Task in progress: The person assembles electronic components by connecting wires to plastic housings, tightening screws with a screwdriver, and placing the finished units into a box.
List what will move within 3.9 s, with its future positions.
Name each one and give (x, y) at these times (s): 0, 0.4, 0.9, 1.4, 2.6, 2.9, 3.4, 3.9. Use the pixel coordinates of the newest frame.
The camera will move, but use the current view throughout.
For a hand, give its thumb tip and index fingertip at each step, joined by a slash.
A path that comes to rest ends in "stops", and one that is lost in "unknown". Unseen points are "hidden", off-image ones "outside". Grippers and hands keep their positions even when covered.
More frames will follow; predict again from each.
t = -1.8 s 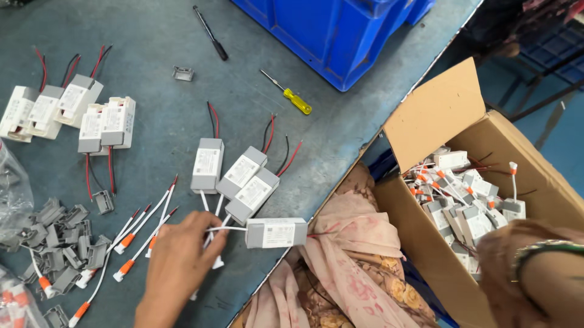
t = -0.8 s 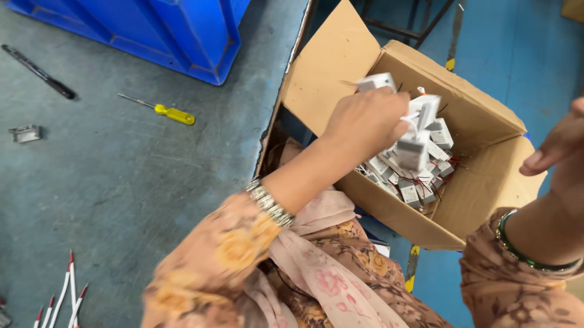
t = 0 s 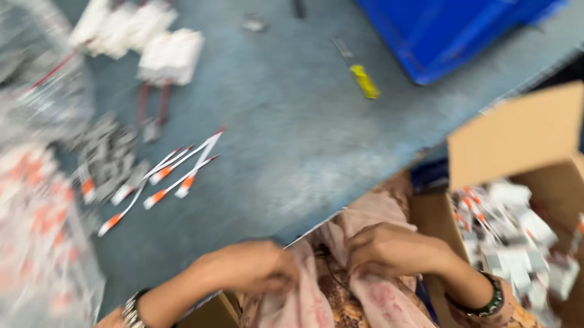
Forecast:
pair of white and grey LED drivers: (171, 57) (171, 57) (160, 44) (254, 109) (278, 164) (296, 163) (270, 153) (253, 175)
group of three white and grey LED drivers: (123, 26) (123, 26) (123, 26) (123, 26) (76, 20) (151, 19) (161, 58) (200, 79)
left hand: (284, 292)/(291, 286) (261, 270)/(271, 257) (185, 64)/(134, 26) (251, 137)/(225, 86) outside (170, 17)/outside (178, 82)/(135, 29) (203, 112)/(178, 52)
right hand: (359, 272)/(352, 270) (312, 257)/(300, 250) (287, 159)/(283, 155) (293, 162)/(288, 155) (297, 177)/(295, 155) (278, 174)/(275, 153) (278, 183)/(284, 138) (267, 203)/(228, 156)

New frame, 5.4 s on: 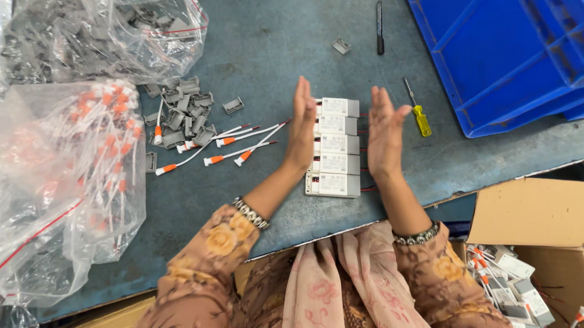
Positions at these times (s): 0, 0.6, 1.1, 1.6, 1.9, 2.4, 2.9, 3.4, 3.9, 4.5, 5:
curved white wire with orange connector: (203, 149) (203, 149) (203, 149) (203, 149) (203, 149) (203, 149) (203, 149) (203, 149) (196, 156) (227, 160) (227, 160)
white wire with orange connector: (216, 138) (216, 138) (216, 138) (216, 138) (216, 138) (216, 138) (216, 138) (210, 144) (205, 151) (233, 158) (233, 158)
left hand: (307, 106)/(301, 81) (331, 105)/(315, 79) (346, 128)/(329, 94) (343, 133)/(330, 99) (341, 137)/(331, 102) (340, 135)/(328, 100) (351, 131)/(340, 96) (265, 129)/(263, 121) (189, 170)/(178, 152) (198, 159)/(190, 147) (161, 127)/(150, 121)
right hand: (406, 112)/(378, 88) (402, 112)/(378, 85) (405, 51)/(368, 13) (373, 55)/(356, 34) (403, 81)/(366, 53) (391, 127)/(377, 84) (330, 200)/(346, 148) (358, 184)/(373, 140) (385, 163)/(395, 144) (393, 162)/(398, 151) (393, 161)/(398, 150)

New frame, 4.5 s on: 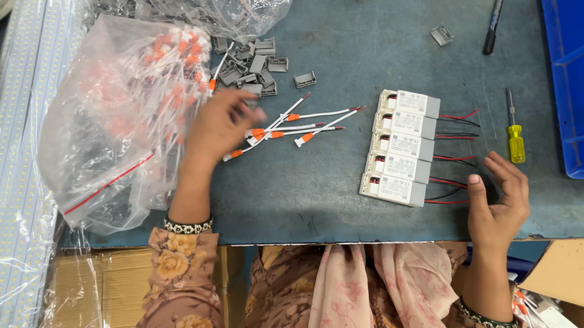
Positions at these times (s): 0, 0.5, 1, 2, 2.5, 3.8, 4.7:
yellow-handled screwdriver: (515, 129) (515, 129) (515, 129) (515, 129) (515, 129) (534, 234) (413, 211)
white wire with orange connector: hidden hidden hidden (394, 192) (402, 187) (354, 179) (347, 192)
left hand: (257, 120)/(250, 105) (225, 76)/(215, 67) (292, 117)/(289, 111) (415, 203)/(412, 194) (418, 197)/(413, 192) (377, 178)/(372, 171) (381, 192)/(381, 186)
right hand: (473, 177)/(484, 166) (472, 175)/(483, 165) (484, 161)/(498, 149) (425, 200)/(422, 195) (429, 198)/(429, 195) (512, 200)/(513, 193) (389, 209)/(393, 207)

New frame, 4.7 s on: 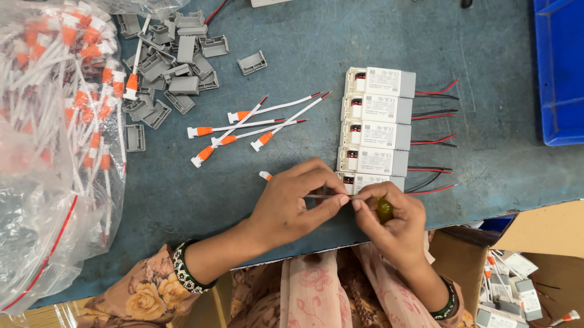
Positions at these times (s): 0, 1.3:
yellow-handled screwdriver: (384, 210) (390, 191)
white wire with orange connector: (308, 194) (298, 181)
left hand: (345, 201)/(345, 192) (339, 184)/(332, 179)
right hand: (358, 204)/(362, 202) (516, 179)/(448, 211)

